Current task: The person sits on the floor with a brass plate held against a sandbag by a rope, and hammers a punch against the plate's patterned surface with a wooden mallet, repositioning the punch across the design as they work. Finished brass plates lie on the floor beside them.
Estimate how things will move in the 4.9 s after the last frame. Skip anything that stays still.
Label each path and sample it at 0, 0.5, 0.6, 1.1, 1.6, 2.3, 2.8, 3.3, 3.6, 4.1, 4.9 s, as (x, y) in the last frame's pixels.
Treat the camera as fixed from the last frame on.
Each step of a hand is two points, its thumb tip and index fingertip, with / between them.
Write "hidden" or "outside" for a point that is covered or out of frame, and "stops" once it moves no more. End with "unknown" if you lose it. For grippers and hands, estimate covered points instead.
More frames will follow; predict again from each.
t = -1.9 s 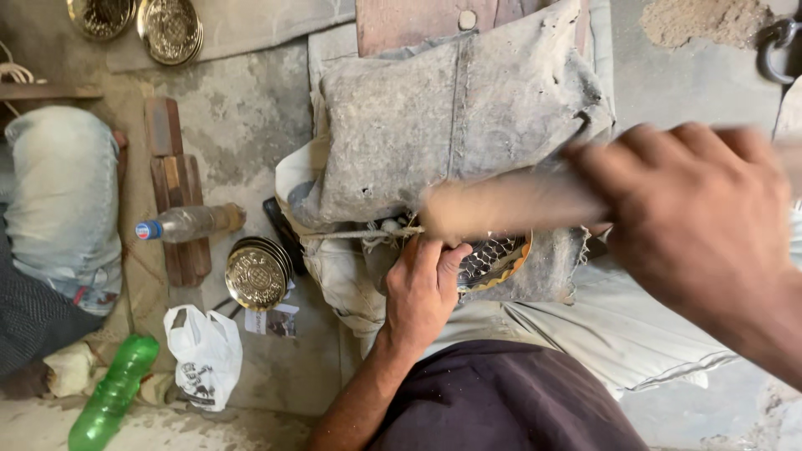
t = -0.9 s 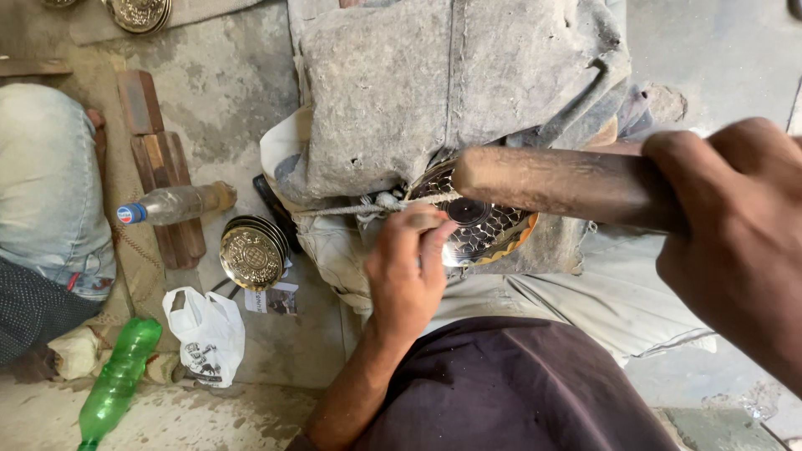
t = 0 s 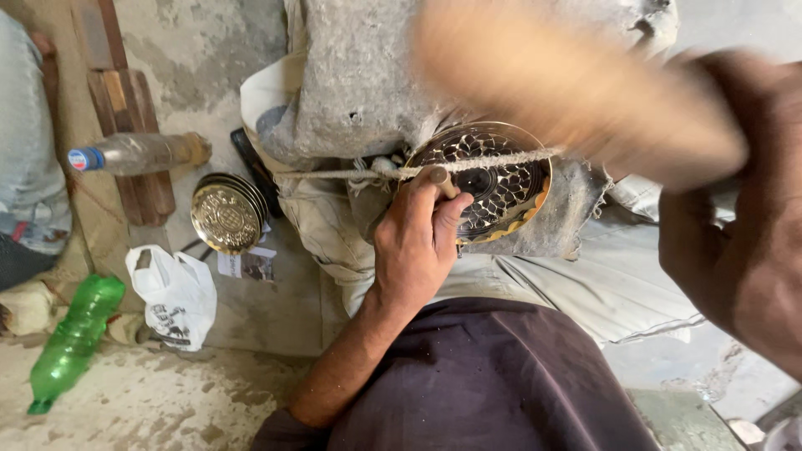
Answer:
wooden mallet: (589, 100) (526, 173) (523, 171) (529, 166) (619, 118) (555, 148) (534, 145) (559, 117) (600, 126) (558, 134) (561, 146)
metal punch: (446, 185) (429, 194) (426, 195) (422, 189) (433, 172) (417, 176) (424, 174) (427, 151) (428, 150) (426, 154) (427, 142)
left hand: (466, 198)/(446, 176) (443, 205)/(423, 185) (442, 206)/(422, 189) (436, 204)/(417, 172) (444, 191)/(429, 157) (427, 191)/(414, 154) (433, 186)/(421, 149) (431, 180)/(421, 137) (426, 181)/(418, 140) (427, 174)/(423, 133) (399, 171)/(421, 135)
right hand: (695, 163)/(681, 90) (638, 182)/(606, 134) (641, 192)/(610, 122) (644, 189)/(604, 128) (649, 178)/(633, 126) (653, 170)/(625, 120) (634, 142)/(608, 103) (665, 161)/(677, 80) (662, 159)/(659, 89) (658, 141)/(631, 99) (635, 170)/(616, 140)

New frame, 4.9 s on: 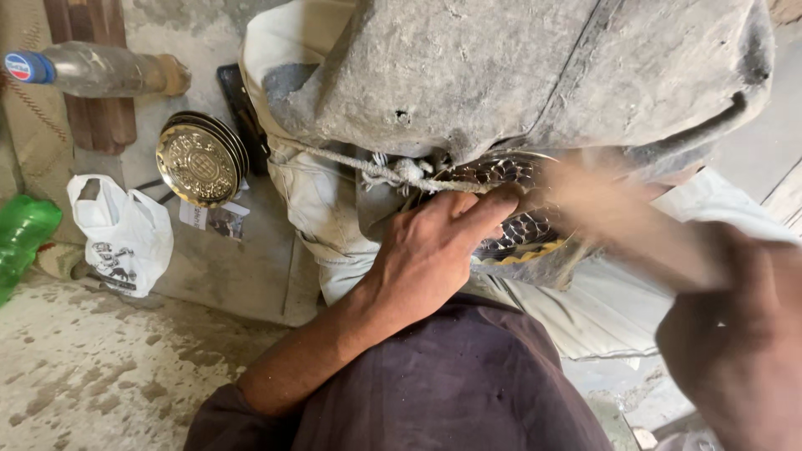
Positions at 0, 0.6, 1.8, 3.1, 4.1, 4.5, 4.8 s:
wooden mallet: (645, 232) (642, 304) (492, 285) (528, 271) (570, 303) (508, 279) (518, 252)
metal punch: (514, 200) (411, 282) (386, 281) (414, 277) (410, 290) (411, 282) (397, 270)
left hand: (472, 219)/(512, 194) (428, 303)/(409, 276) (405, 307)/(382, 280) (434, 302)/(411, 287) (428, 314)/(409, 294) (431, 296)/(404, 276) (421, 293)/(393, 275)
right hand: (721, 281)/(710, 248) (693, 374)/(689, 320) (611, 307)/(587, 270) (669, 317)/(647, 258) (696, 376)/(676, 315) (641, 306)/(613, 249) (603, 308)/(552, 249)

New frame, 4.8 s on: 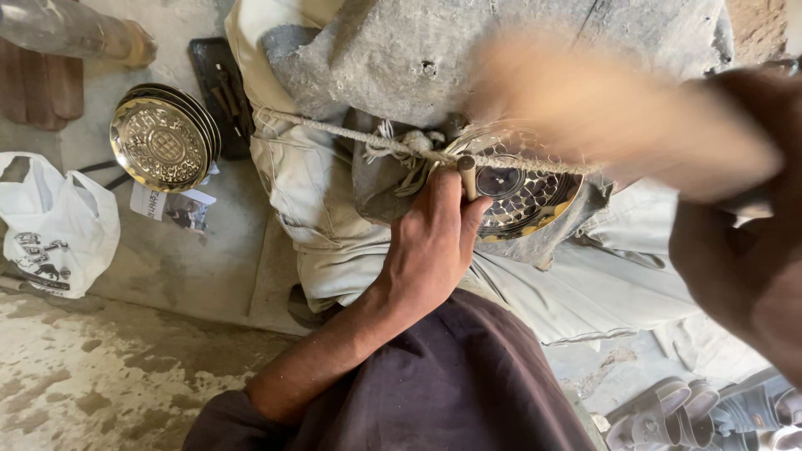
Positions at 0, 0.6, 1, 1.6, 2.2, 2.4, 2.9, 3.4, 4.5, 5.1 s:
wooden mallet: (633, 119) (623, 96) (679, 61) (624, 89) (689, 269) (625, 316) (778, 205) (691, 102) outside (666, 93)
metal punch: (469, 179) (469, 176) (475, 174) (485, 173) (344, 155) (418, 189) (501, 163) (491, 147) stops
left hand: (490, 203)/(466, 182) (489, 202)/(467, 189) (496, 199)/(472, 187) (504, 195)/(486, 179) (372, 180)/(355, 164) (446, 219)/(430, 202) (521, 182)/(500, 136) (507, 169)/(486, 129) (496, 172)/(478, 124) (496, 172)/(480, 142)
right hand: (714, 161)/(683, 99) (705, 144)/(688, 81) (726, 153)/(757, 64) (738, 143)/(721, 92) (639, 285)/(677, 279) (604, 324)/(628, 309) (707, 267)/(776, 223) outside/(795, 19) (747, 141)/(797, 38) (734, 127)/(740, 68)

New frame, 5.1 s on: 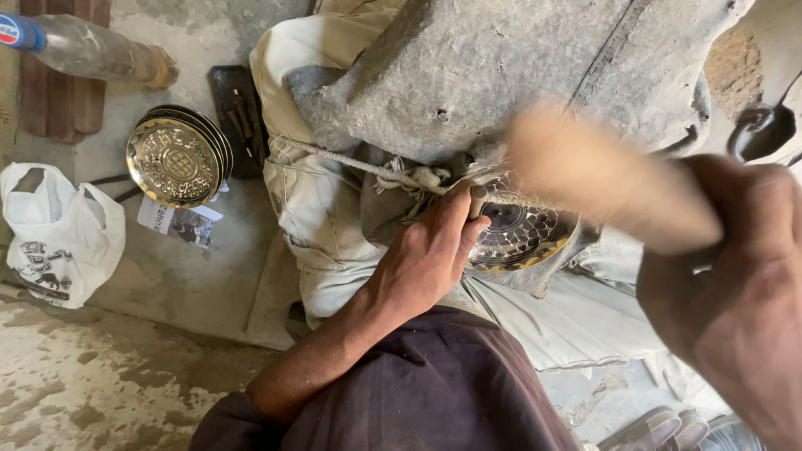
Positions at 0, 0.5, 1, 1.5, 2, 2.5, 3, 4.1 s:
wooden mallet: (620, 182) (573, 217) (647, 312) (513, 369) (513, 369) (531, 306) outside outside
metal punch: (476, 203) (402, 206) (320, 210) (361, 219) (403, 228) (447, 238) (556, 207) (566, 197)
brass plate with honeycomb pattern: (514, 219) (514, 219) (514, 219) (480, 252) (492, 232) (524, 207) stops
left hand: (484, 223)/(471, 196) (486, 225)/(479, 179) (336, 215)/(336, 200) (434, 293)/(408, 219) (450, 278)/(428, 210) (469, 256)/(455, 237) (562, 237)/(551, 208) (567, 229)/(558, 201)
right hand: (676, 210)/(679, 166) (670, 222)/(659, 169) (598, 320)/(636, 319) (529, 298)/(544, 287) (555, 249)/(558, 250) (502, 296)/(538, 291) (700, 337)/(741, 313) (754, 224)/(762, 179)

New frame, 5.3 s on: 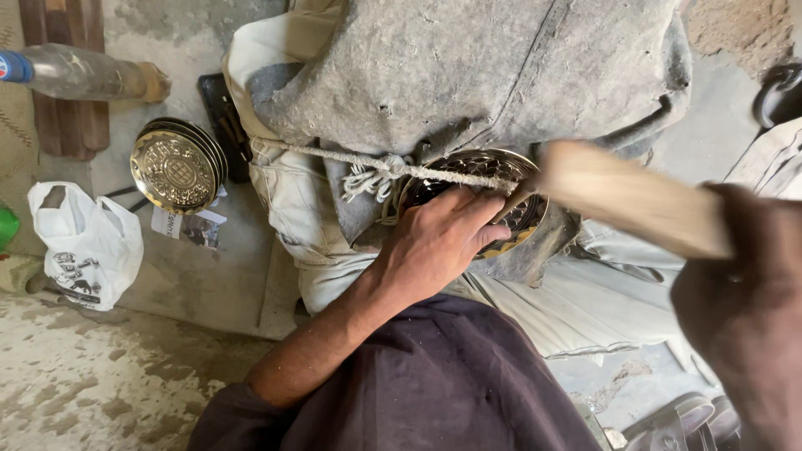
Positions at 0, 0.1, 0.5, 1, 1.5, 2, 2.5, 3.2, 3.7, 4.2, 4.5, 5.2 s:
wooden mallet: (645, 200) (756, 227) (668, 206) (644, 240) (732, 205) (751, 210) (643, 211) (731, 229) (639, 233) (782, 235) (669, 251) (706, 257)
metal punch: (515, 200) (515, 201) (513, 202) (506, 222) (508, 213) (503, 213) (501, 211) (503, 215) (505, 216) (509, 215) (509, 218) (505, 225)
left hand: (506, 237)/(499, 207) (506, 236)/(500, 204) (506, 239)/(498, 208) (504, 246)/(503, 216) (503, 242)/(499, 212) (501, 244)/(494, 215) (499, 243)/(489, 213) (499, 246)/(497, 214) (499, 246)/(501, 212) (503, 245)/(505, 210) (504, 245)/(505, 212) (505, 251)/(503, 223)
right hand: (710, 236)/(708, 215) (707, 243)/(706, 225) (716, 253)/(704, 231) (710, 260)/(721, 231) (693, 251)/(704, 227) (697, 247)/(703, 209) (657, 262)/(677, 227) (691, 264)/(700, 217) (678, 265)/(680, 240) (682, 266)/(685, 250) (684, 274)/(702, 241) (705, 287)/(741, 252)

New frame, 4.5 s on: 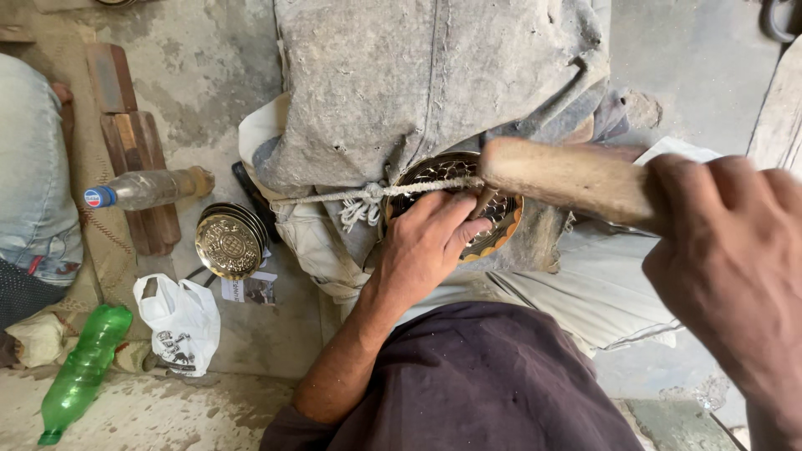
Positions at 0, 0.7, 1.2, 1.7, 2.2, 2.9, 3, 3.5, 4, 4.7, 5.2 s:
wooden mallet: (589, 182) (635, 174) (644, 146) (704, 121) (704, 144) (580, 185) (696, 153) (661, 174) (577, 183) (682, 159) (577, 187)
right hand: (657, 205)/(659, 167) (692, 213)/(707, 166) (662, 189)/(666, 142) (649, 192)/(650, 158) (629, 196)/(630, 174) (651, 189)/(641, 178) (657, 213)/(644, 189) (670, 210)/(688, 178) (649, 191)/(653, 168) (653, 187)/(646, 159) (653, 196)/(644, 165)

